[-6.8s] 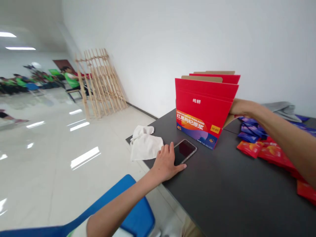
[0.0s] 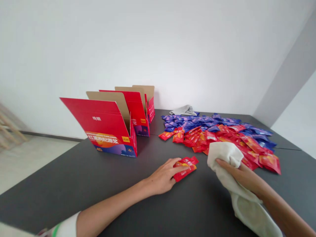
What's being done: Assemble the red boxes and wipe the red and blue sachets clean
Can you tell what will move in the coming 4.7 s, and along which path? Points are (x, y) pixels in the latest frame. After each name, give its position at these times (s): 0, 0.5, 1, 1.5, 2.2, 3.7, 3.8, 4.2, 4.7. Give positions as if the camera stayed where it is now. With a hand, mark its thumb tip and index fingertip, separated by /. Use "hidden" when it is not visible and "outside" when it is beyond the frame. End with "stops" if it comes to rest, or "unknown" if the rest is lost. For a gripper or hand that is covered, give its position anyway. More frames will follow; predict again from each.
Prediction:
white cloth: (236, 184) (225, 181) (217, 181) (221, 181) (213, 179) hidden hidden (218, 191) (219, 188)
red sachet: (184, 169) (185, 169) (184, 168) (184, 168) (185, 172) (189, 179) stops
left hand: (177, 179)/(191, 167) (188, 183)/(184, 161) (185, 175)/(183, 167) (185, 173)/(183, 167) (182, 165)/(182, 171) (188, 194)/(190, 164) (188, 194)/(189, 164) (190, 195)/(190, 169) (191, 196)/(192, 168)
right hand: (219, 159)/(216, 159) (207, 161)/(205, 158) (201, 172)/(197, 170) (207, 169)/(202, 165) (195, 170)/(192, 161) unknown

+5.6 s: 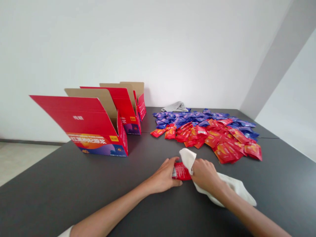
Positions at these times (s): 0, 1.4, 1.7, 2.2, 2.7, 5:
white cloth: (212, 179) (208, 176) (211, 174) (207, 184) (210, 176) (202, 170)
red sachet: (182, 172) (180, 175) (181, 173) (179, 178) (180, 173) (178, 173)
left hand: (181, 186)/(181, 162) (176, 166)/(175, 173) (176, 167)/(176, 173) (175, 167)/(175, 174) (176, 166)/(175, 173) (175, 165)/(174, 171)
right hand: (193, 173)/(191, 172) (189, 170)/(186, 168) (190, 170)/(189, 169) (187, 176)/(185, 174) (190, 172)/(190, 172) (187, 168)/(183, 162)

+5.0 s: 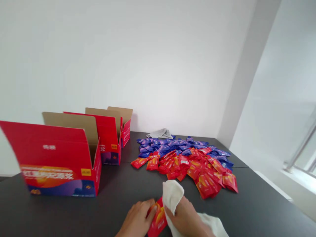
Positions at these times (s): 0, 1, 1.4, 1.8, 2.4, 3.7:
white cloth: (185, 211) (189, 223) (190, 222) (193, 219) stops
left hand: (156, 206)/(155, 215) (155, 208)/(155, 217) (156, 208)/(155, 217) (156, 207)/(155, 217) (159, 207)/(158, 219) (159, 211)/(158, 220)
right hand: (170, 209)/(165, 201) (167, 213)/(164, 210) (169, 213)/(165, 207) (171, 205)/(172, 205) (168, 203)/(167, 196) (170, 204)/(170, 200)

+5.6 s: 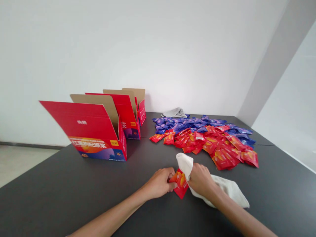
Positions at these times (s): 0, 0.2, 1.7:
white cloth: (207, 183) (206, 186) (222, 173)
red sachet: (180, 183) (180, 183) (141, 164)
left hand: (174, 186)/(175, 184) (174, 186)/(175, 184) (141, 169)/(136, 171)
right hand: (190, 178)/(187, 175) (189, 180)/(186, 175) (206, 155)/(207, 159)

